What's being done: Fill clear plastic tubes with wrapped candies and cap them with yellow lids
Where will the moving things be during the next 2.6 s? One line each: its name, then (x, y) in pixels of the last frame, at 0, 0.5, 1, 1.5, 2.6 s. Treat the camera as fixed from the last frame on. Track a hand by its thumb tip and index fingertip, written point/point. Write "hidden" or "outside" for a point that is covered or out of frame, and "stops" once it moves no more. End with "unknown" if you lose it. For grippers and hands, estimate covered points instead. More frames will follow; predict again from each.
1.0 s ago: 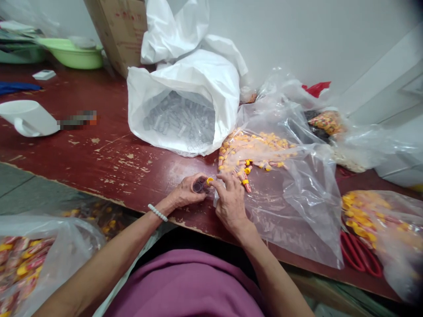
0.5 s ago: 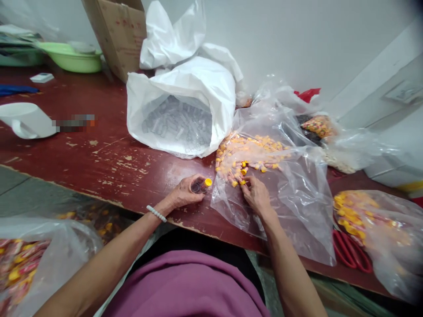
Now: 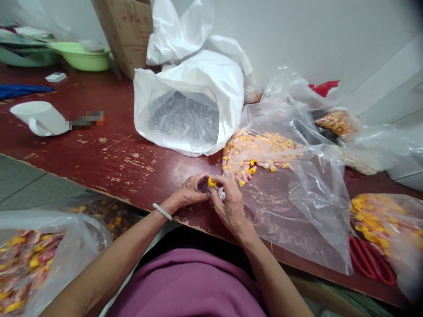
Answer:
candy with yellow lid: hidden hidden hidden (228, 179) (206, 179)
right hand: (214, 188)/(212, 182) (211, 197)/(212, 184) (241, 183)/(241, 180) (231, 182)/(229, 173) (243, 175)/(240, 172)

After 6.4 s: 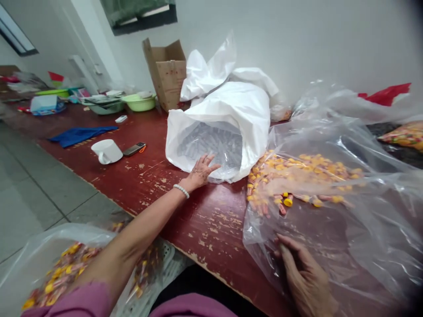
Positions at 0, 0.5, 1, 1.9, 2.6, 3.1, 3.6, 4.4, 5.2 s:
bunch of clear plastic tubes: hidden hidden (210, 208) (193, 200) (191, 204) (218, 220) (226, 236) (230, 237) (225, 229)
candy with yellow lid: hidden hidden hidden hidden hidden hidden (250, 230) (243, 238) (236, 227)
left hand: (205, 175)/(219, 167) (210, 174)/(218, 172) (208, 215)/(216, 213) (194, 199)/(196, 192) (198, 204)/(196, 193) (233, 231)/(230, 217) (242, 250)/(243, 234) (247, 253)/(246, 242) (240, 243)/(233, 227)
right hand: (280, 247)/(278, 237) (280, 244)/(274, 235) (278, 247)/(272, 237) (202, 198)/(200, 192) (286, 209)/(279, 202) (287, 206)/(283, 198) (249, 235)/(249, 227) (243, 255)/(241, 239) (264, 204)/(263, 202)

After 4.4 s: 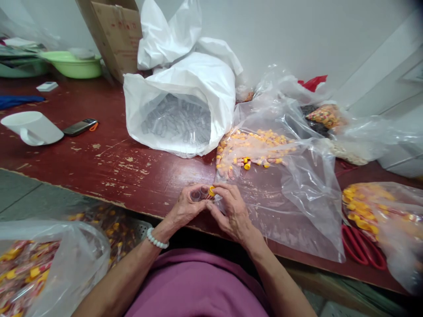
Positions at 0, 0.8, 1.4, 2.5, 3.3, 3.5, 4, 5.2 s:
candy with yellow lid: hidden hidden (222, 183) (206, 186) (209, 188) hidden hidden hidden
candy with yellow lid: hidden hidden hidden (247, 161) (203, 192) (200, 191) hidden hidden
left hand: (215, 202)/(214, 195) (209, 198)/(204, 189) (218, 202)/(217, 195) (216, 198)/(214, 192) (215, 199)/(213, 197) (213, 198)/(213, 194) (210, 201)/(209, 195) (10, 223)/outside
right hand: (211, 203)/(210, 192) (229, 169)/(228, 168) (225, 187)/(223, 184) (248, 166)/(246, 163) (220, 197)/(209, 181) (217, 209)/(200, 194) (196, 211)/(202, 181) (202, 204)/(197, 193)

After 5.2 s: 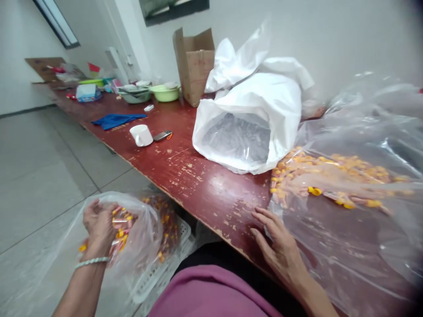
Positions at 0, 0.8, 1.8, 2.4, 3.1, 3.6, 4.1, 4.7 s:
bunch of clear plastic tubes: hidden hidden (244, 187) (254, 201) (254, 205) (252, 201) (253, 202) (248, 201)
left hand: (124, 194)/(112, 189) (248, 153)/(244, 149) (252, 196)/(249, 178) (262, 218)/(260, 194) (261, 218)/(263, 202) (259, 209)/(258, 194) (266, 216)/(264, 200) (267, 213)/(257, 204)
right hand: (256, 228)/(252, 215) (266, 228)/(258, 218) (269, 228)/(266, 210) (257, 212)/(263, 191) (262, 210)/(254, 200) (268, 210)/(266, 202) (261, 213)/(256, 203) (304, 194)/(298, 191)

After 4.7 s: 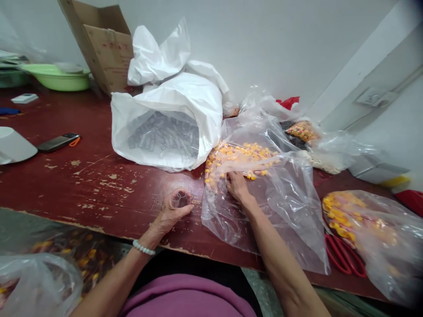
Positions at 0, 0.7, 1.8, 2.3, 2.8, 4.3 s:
bunch of clear plastic tubes: (180, 199) hidden (182, 198) (182, 199) (184, 200) (194, 208)
candy with yellow lid: hidden hidden hidden hidden (237, 175) (203, 204)
right hand: (228, 178)/(224, 177) outside unknown

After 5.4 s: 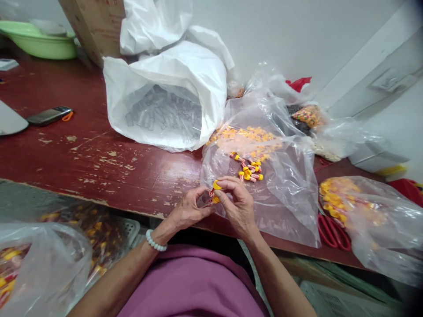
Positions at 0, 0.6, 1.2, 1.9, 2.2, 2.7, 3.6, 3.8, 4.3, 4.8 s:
bunch of clear plastic tubes: (206, 199) (206, 197) (204, 192) (208, 195) (208, 197) (202, 194) outside hidden hidden hidden
candy with yellow lid: (215, 199) (215, 195) (213, 190) hidden hidden hidden hidden hidden hidden hidden
candy with yellow lid: (215, 187) (207, 191) (204, 187) hidden hidden hidden hidden hidden hidden hidden
candy with yellow lid: hidden hidden hidden (211, 187) (206, 193) (199, 189) hidden hidden hidden hidden
left hand: (217, 208)/(217, 197) (216, 209)/(214, 200) (216, 202)/(210, 194) (218, 205)/(217, 196) (217, 206)/(216, 203) (214, 206)/(213, 198) outside outside (21, 207)/outside (181, 135)/(195, 132)
right hand: (218, 191)/(217, 185) (217, 203)/(214, 183) (241, 172)/(239, 172) (215, 188)/(215, 182) (211, 203)/(204, 188) (208, 206)/(207, 180) unknown

